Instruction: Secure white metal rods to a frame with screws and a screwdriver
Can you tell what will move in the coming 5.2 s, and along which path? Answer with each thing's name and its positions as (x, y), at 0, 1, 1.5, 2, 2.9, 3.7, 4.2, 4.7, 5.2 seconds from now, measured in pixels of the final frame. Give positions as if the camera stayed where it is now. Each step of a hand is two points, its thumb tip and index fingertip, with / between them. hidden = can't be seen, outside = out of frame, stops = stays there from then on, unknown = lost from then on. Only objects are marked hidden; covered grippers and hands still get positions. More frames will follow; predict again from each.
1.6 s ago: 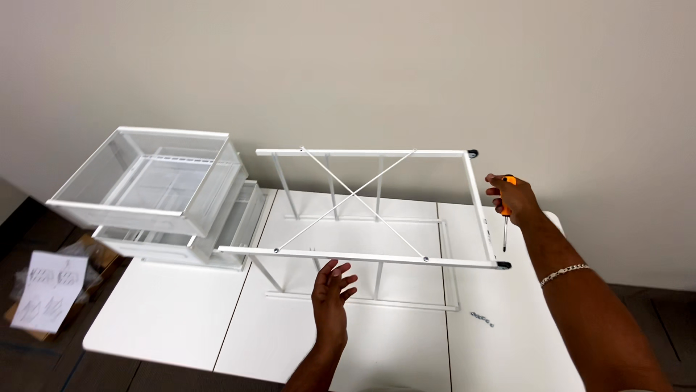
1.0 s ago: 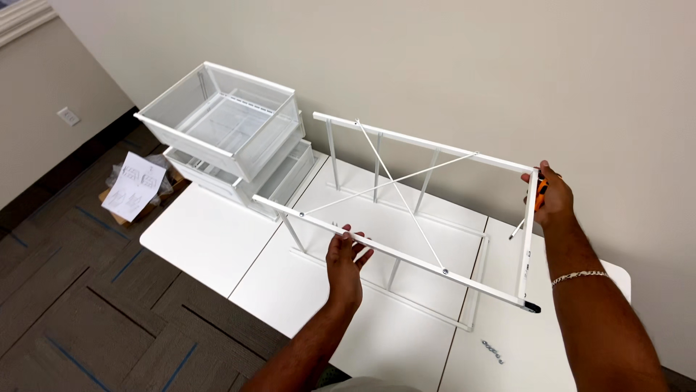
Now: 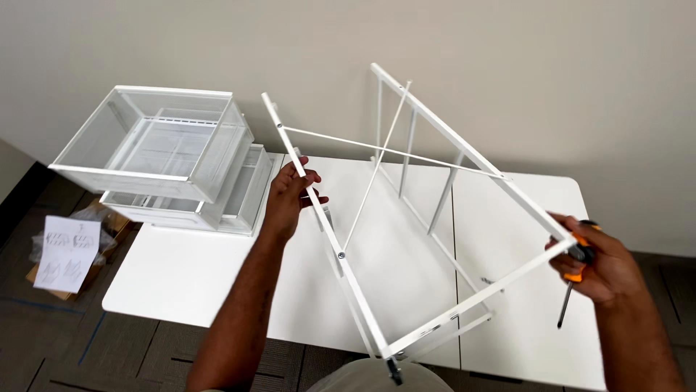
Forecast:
white metal cart frame with cross rods: (383, 152) (403, 176) (393, 168) (365, 174) (390, 138) (385, 158) stops
orange and black screwdriver: (575, 267) (503, 279) (476, 245) (478, 232) (450, 221) (391, 248) (382, 251) (382, 255) (448, 304)
left hand: (311, 176)/(309, 161) (322, 157)/(338, 130) (316, 129)/(331, 108) (304, 151)/(323, 139) (268, 207)/(266, 199) (274, 155)/(277, 144) (274, 154)/(278, 142) (278, 158)/(282, 148) (230, 247)/(229, 250)
right hand: (572, 219)/(546, 218) (534, 236)/(515, 243) (491, 204)/(474, 207) (467, 211)/(468, 195) (453, 193)/(464, 169) (379, 219)/(390, 226) (371, 224)/(384, 228) (371, 226)/(383, 229) (432, 293)/(434, 294)

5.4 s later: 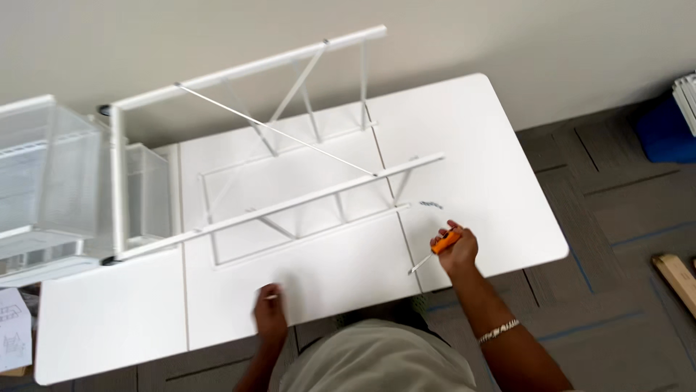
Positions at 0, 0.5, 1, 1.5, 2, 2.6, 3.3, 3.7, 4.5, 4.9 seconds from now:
orange and black screwdriver: (438, 247) (475, 233) (484, 227) (491, 214) (480, 216) (395, 236) (261, 263) (279, 200) (251, 172) (226, 182)
small metal screw: hidden hidden hidden hidden (443, 217) (356, 255) (250, 288) (229, 249) (205, 223) (182, 225)
left hand: (267, 287)/(270, 284) (428, 223)/(427, 215) (426, 216)/(425, 212) (452, 205)/(454, 207) (436, 216)/(437, 217) (351, 258)/(353, 257) (243, 295)/(248, 283) (208, 267)/(211, 249) (223, 217)/(215, 211) (222, 219)/(217, 213)
right hand: (450, 229)/(446, 224) (500, 228)/(491, 233) (507, 221)/(498, 227) (517, 208)/(508, 215) (505, 206)/(498, 208) (411, 224)/(412, 217) (262, 266)/(281, 218) (278, 193)/(312, 151) (255, 160)/(290, 121) (229, 173)/(254, 134)

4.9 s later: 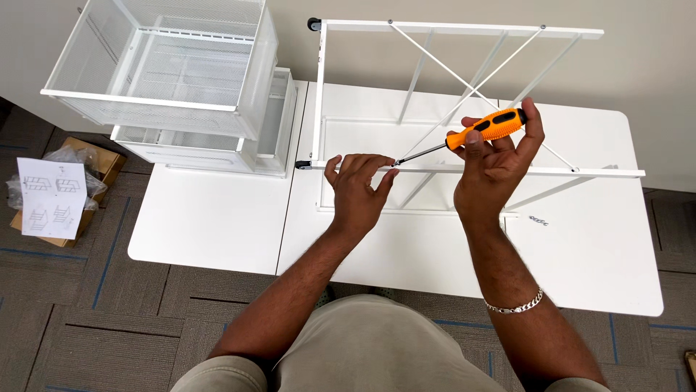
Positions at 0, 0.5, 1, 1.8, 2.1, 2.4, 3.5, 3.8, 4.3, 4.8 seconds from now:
orange and black screwdriver: (465, 137) (458, 139) (443, 142) (403, 126) (405, 114) (407, 126) (388, 123) (397, 128) stops
left hand: (394, 171)/(393, 163) (394, 172)/(393, 163) (394, 173)/(393, 164) (392, 170)/(386, 152) (401, 149)/(392, 129) (399, 146)/(397, 135) (384, 133)/(387, 115) (398, 140)/(395, 115) (401, 144)/(387, 110) (394, 147)/(392, 116)
right hand: (477, 129)/(533, 101) (465, 136)/(519, 104) (444, 143)/(495, 109) (384, 136)/(412, 97) (386, 124)/(414, 85) (407, 113)/(403, 85) (391, 122)/(394, 88) (386, 126)/(393, 100) (388, 121)/(397, 102) (386, 128)/(391, 105)

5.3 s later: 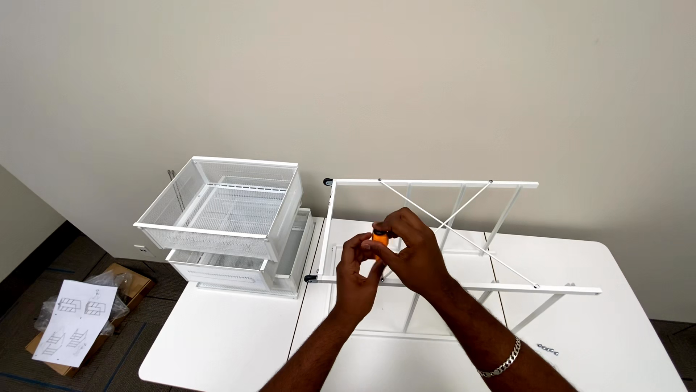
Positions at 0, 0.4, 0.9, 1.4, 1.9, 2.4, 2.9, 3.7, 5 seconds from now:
orange and black screwdriver: (380, 243) (379, 244) (382, 240) (378, 247) (377, 247) (381, 244) (376, 246) (383, 243) (600, 391)
small metal screw: hidden (382, 279) (382, 279) (382, 281) (382, 280) (382, 279) (380, 277) hidden (370, 270)
left hand: (384, 261)/(372, 235) (384, 260)/(374, 240) (379, 259)/(371, 236) (380, 258)/(380, 243) (386, 257)/(373, 241) (384, 260)/(380, 251) (380, 261)/(375, 247) (385, 267)/(383, 249) (539, 361)/(539, 355)
right hand: (370, 243)/(373, 228) (376, 242)/(374, 230) (377, 241)/(383, 229) (376, 243)/(379, 235) (373, 237)/(372, 226) (373, 239)/(378, 225) (371, 242)/(378, 227) (372, 246)/(382, 228) (632, 390)/outside

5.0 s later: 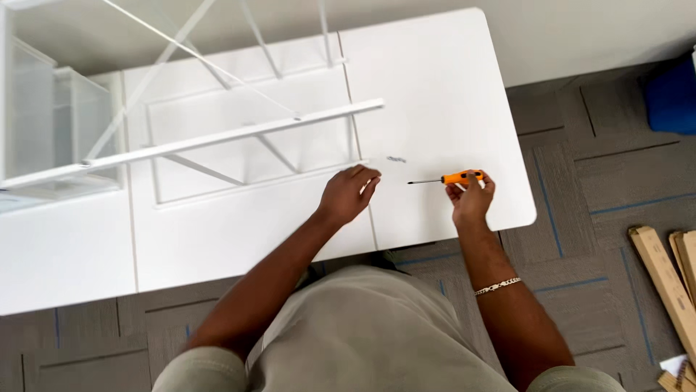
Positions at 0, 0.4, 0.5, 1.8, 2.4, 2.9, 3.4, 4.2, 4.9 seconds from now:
orange and black screwdriver: (450, 179) (463, 201) (464, 201) (494, 155) (469, 152) (400, 76) (353, 61) (334, 64) (272, 82)
small metal screw: hidden hidden hidden (426, 165) (401, 161) (315, 128) (285, 119) stops
left hand: (376, 180)/(378, 174) (397, 169)/(399, 161) (397, 168)/(398, 160) (423, 164)/(425, 167) (368, 175)/(374, 176) (301, 119)/(296, 101) (304, 119)/(305, 112) stops
right hand: (474, 171)/(484, 172) (485, 195)/(492, 198) (488, 195)/(494, 198) (512, 160)/(533, 147) (501, 148)/(521, 137) (436, 50)/(467, 19) (370, 40)/outside (349, 51)/(373, 4) (279, 89)/(261, 46)

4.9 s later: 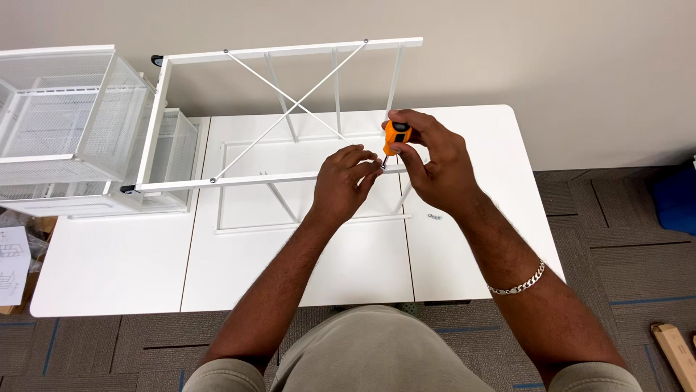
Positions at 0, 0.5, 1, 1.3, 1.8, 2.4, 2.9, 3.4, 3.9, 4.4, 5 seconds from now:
orange and black screwdriver: (394, 138) (399, 129) (394, 123) (402, 126) (396, 128) (384, 125) (380, 125) (390, 127) (392, 125) (391, 124) (400, 127)
left hand: (378, 171)/(379, 166) (378, 170)/(379, 165) (394, 156)/(387, 136) (394, 148)/(401, 132) (393, 148)/(384, 137) (387, 149)/(384, 135) (388, 144)/(384, 131) (388, 147)/(386, 131) (394, 143)/(386, 129) (391, 145)/(382, 130) (391, 151)/(387, 136)
right hand: (396, 144)/(394, 114) (382, 133)/(407, 107) (375, 123)/(407, 107) (387, 125)/(392, 98) (378, 132)/(383, 109) (374, 127)/(381, 99) (373, 123)/(366, 98) (383, 120)/(394, 95) (381, 130)/(396, 108) (372, 128)/(396, 106) (377, 127)/(412, 109)

